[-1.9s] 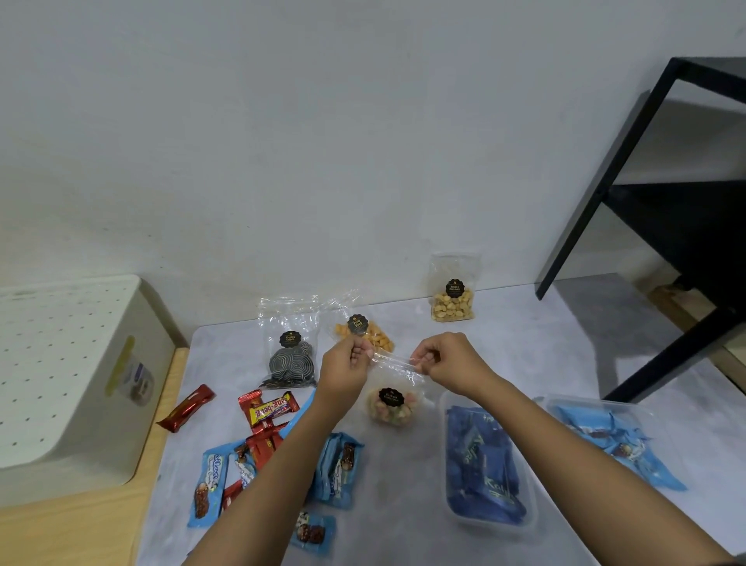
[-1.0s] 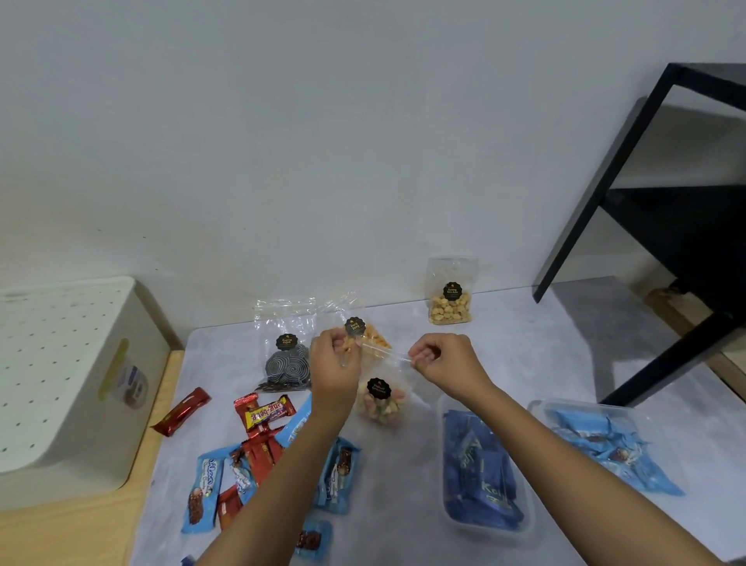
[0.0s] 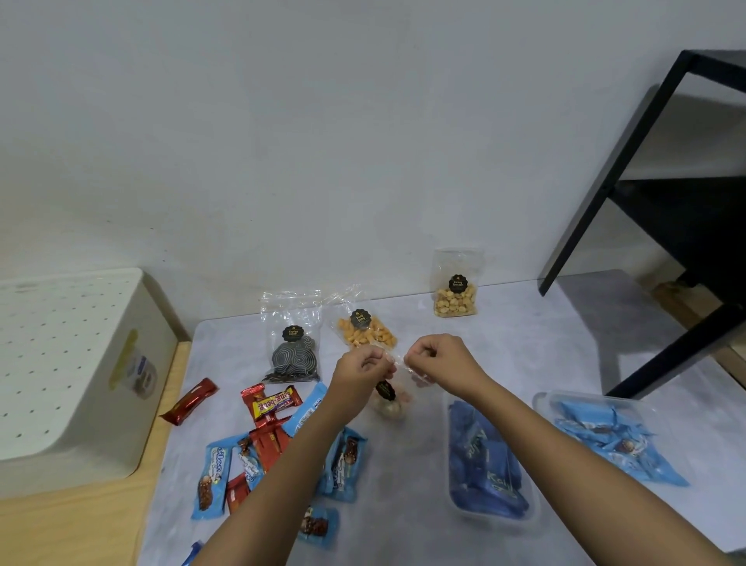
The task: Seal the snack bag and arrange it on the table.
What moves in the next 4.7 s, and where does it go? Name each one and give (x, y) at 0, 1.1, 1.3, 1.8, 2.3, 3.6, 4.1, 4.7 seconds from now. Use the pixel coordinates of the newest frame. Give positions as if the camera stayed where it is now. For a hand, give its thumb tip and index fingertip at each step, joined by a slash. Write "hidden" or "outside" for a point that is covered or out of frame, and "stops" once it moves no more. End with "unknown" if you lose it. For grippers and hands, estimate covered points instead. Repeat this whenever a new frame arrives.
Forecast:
clear zip bag of pastel-colored snacks: (390, 390) (412, 353) (435, 329) (464, 300) (450, 304) (464, 296) stops
clear zip bag of orange snacks: (361, 322) (361, 322) (361, 322) (361, 322) (373, 324) (400, 356) (394, 368) (389, 372)
left hand: (392, 361)/(394, 366) (416, 353)/(384, 317) (431, 331)/(398, 296) (460, 303)/(442, 272) (370, 304)/(359, 297) (374, 329)/(374, 326) (370, 339)/(374, 338) (364, 340)/(368, 340)
right hand: (413, 361)/(413, 369) (434, 324)/(428, 314) (463, 296)/(459, 287) (481, 266)/(480, 262) (442, 277)/(429, 268) (425, 332)/(428, 333) (417, 340)/(417, 343) (404, 341)/(402, 344)

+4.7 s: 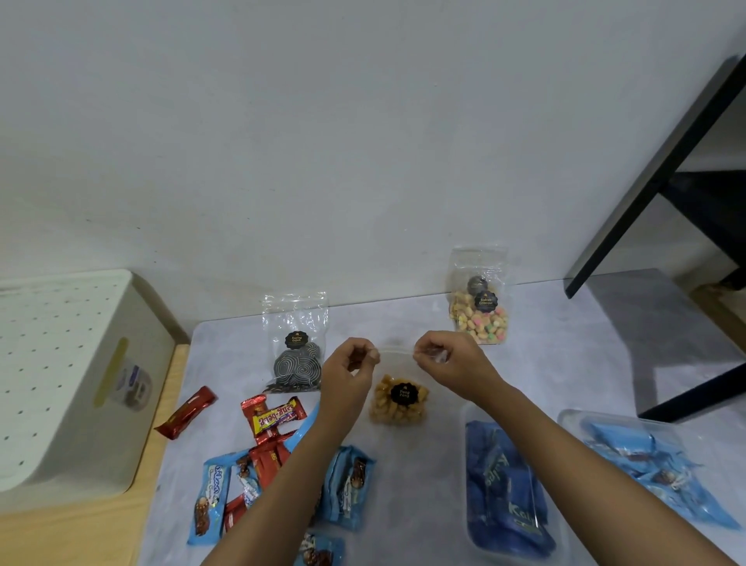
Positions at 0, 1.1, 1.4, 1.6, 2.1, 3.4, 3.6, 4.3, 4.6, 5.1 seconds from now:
clear zip bag of orange snacks: (401, 389) (404, 393) (403, 395) (404, 398) stops
left hand: (373, 354)/(378, 355) (384, 357)/(387, 359) (380, 358)/(384, 360) (383, 359)/(386, 360) (383, 362)/(390, 362) (407, 354)/(407, 358) (404, 356)/(404, 357) (399, 370)/(404, 367) (404, 367)/(408, 367) (406, 363)/(409, 362)
right hand: (417, 355)/(415, 358) (405, 353)/(403, 363) (397, 359)/(396, 364) (400, 360)/(399, 370) (391, 357)/(394, 366) (425, 365)/(419, 361) (423, 373)/(418, 363) (421, 373)/(419, 381) (437, 369)/(420, 372) (442, 395)/(450, 392)

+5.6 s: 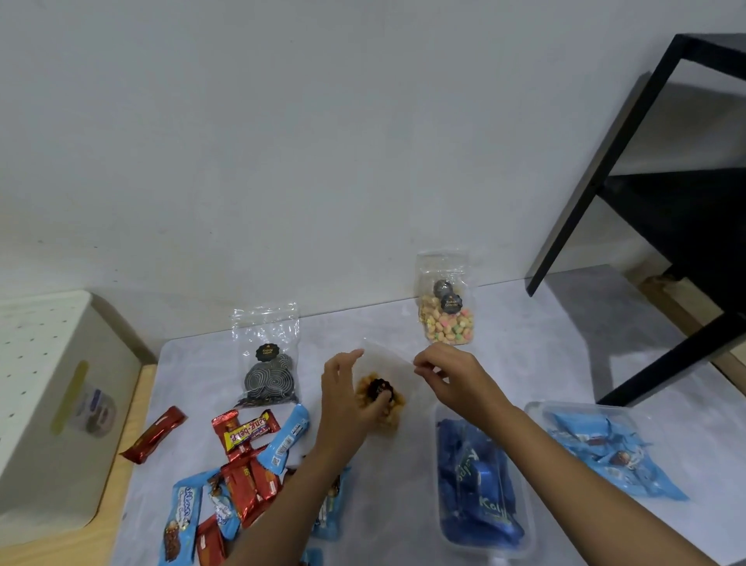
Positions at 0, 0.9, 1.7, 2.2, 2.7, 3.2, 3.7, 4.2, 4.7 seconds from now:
clear zip bag of orange snacks: (382, 391) (389, 305) (388, 298) stops
clear zip bag of dark spiral snacks: (267, 357) (267, 357) (267, 357) (267, 357) (269, 359) (362, 335) (441, 346) (446, 347) (448, 347)
left hand: (389, 390)/(365, 350) (396, 319)/(370, 274) (355, 313)/(333, 286) (252, 345)/(220, 322) (263, 358)/(236, 330) (354, 348)/(330, 307) (402, 320)/(407, 315) stops
right hand: (418, 368)/(418, 369) (414, 263)/(409, 260) (400, 279)/(397, 271) (284, 348)/(297, 319) (282, 353)/(296, 327) (381, 337)/(386, 309) (465, 319)/(464, 330) (468, 320)/(474, 333) (472, 318)/(476, 325)

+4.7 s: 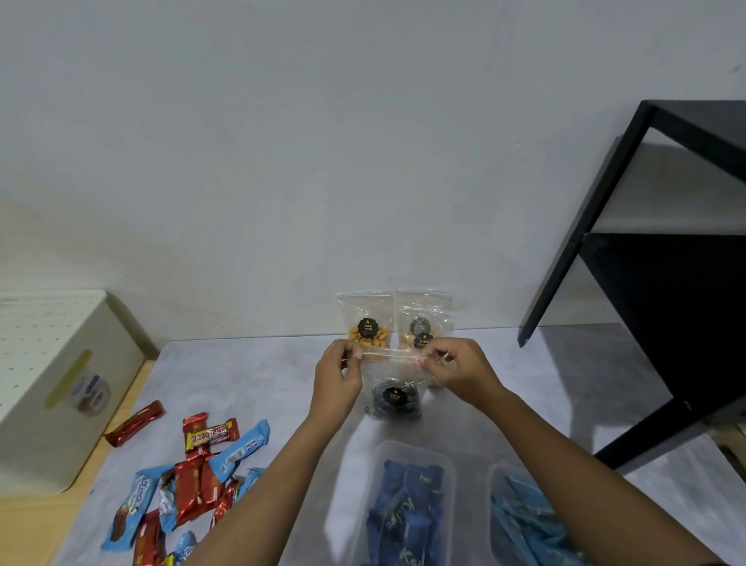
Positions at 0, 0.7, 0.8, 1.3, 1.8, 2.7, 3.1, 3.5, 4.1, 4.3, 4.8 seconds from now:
clear zip bag of dark spiral snacks: (394, 386) (397, 387) (399, 388) (398, 386) (401, 388) (407, 393) (408, 392) (405, 393) (407, 394) (406, 393) (414, 386)
left hand: (357, 351)/(362, 354) (362, 351)/(366, 354) (362, 352)/(368, 354) (363, 351)/(369, 354) (367, 354)/(374, 357) (375, 359)/(388, 359) (377, 358)/(388, 359) (375, 357)/(386, 358) (381, 356)/(384, 357) (380, 356)/(384, 357) (387, 354)/(378, 332)
right hand: (425, 361)/(424, 368) (413, 360)/(408, 363) (414, 358)/(409, 362) (404, 358)/(402, 358) (403, 359)/(401, 364) (398, 359)/(394, 364) (389, 359)/(394, 362) (385, 359)/(388, 360) (427, 360)/(413, 360) (439, 365)/(428, 367) (447, 361)/(429, 368)

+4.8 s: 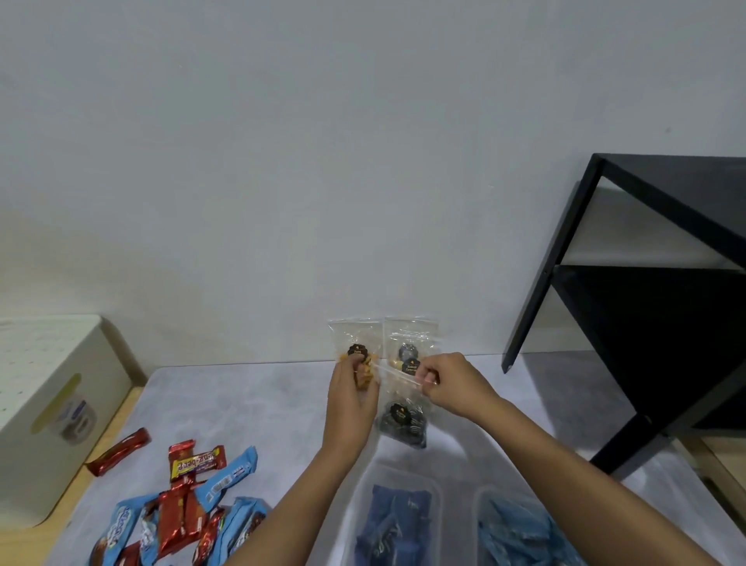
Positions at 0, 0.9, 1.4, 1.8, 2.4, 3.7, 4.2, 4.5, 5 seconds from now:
clear zip bag of dark spiral snacks: (402, 407) (408, 415) (407, 417) (410, 417) (408, 415) (359, 380) (360, 372) (362, 372) (354, 392)
left hand: (376, 377)/(368, 355) (393, 379)/(389, 382) (396, 386)/(393, 379) (402, 387)/(399, 377) (400, 382)/(396, 374) (366, 409)/(333, 353) (364, 399)/(339, 347) (357, 393)/(337, 346) (227, 393)/(210, 350)
right hand: (433, 384)/(416, 390) (419, 400)/(414, 399) (404, 400)/(410, 396) (421, 387)/(417, 396) (419, 412)/(415, 390) (387, 340)/(385, 336) (388, 328)/(386, 320) (396, 335)/(388, 320) (327, 363)/(316, 339)

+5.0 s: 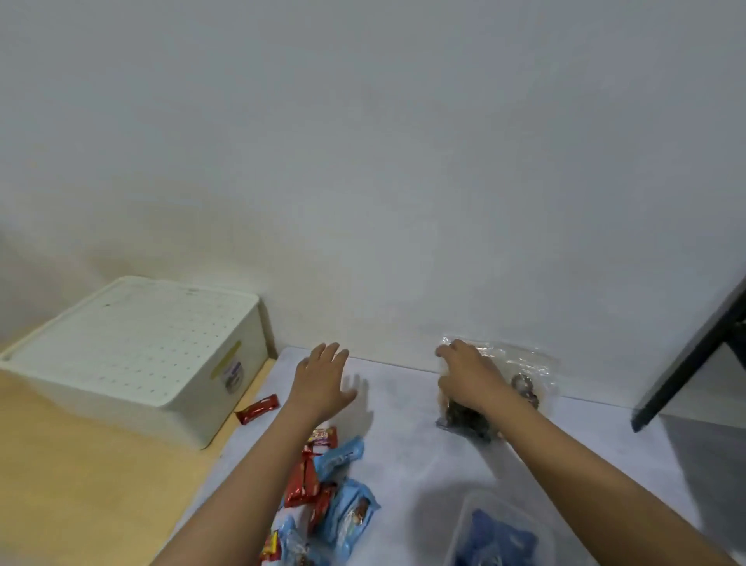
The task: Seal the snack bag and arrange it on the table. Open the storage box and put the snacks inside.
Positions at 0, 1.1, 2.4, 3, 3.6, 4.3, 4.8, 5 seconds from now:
clear zip bag of dark spiral snacks: (469, 411) (398, 397) (398, 397) hidden hidden hidden hidden hidden
white perforated storage box lid: (136, 334) (136, 334) (131, 328) (20, 308) outside outside outside outside
left hand: (356, 383)/(344, 342) (43, 391)/(46, 357) (59, 347)/(56, 315) outside outside outside outside outside
right hand: (447, 376)/(436, 351) (153, 368)/(189, 340) (134, 371)/(203, 332) (35, 342)/(105, 283) outside outside/(48, 388) outside/(21, 404) outside

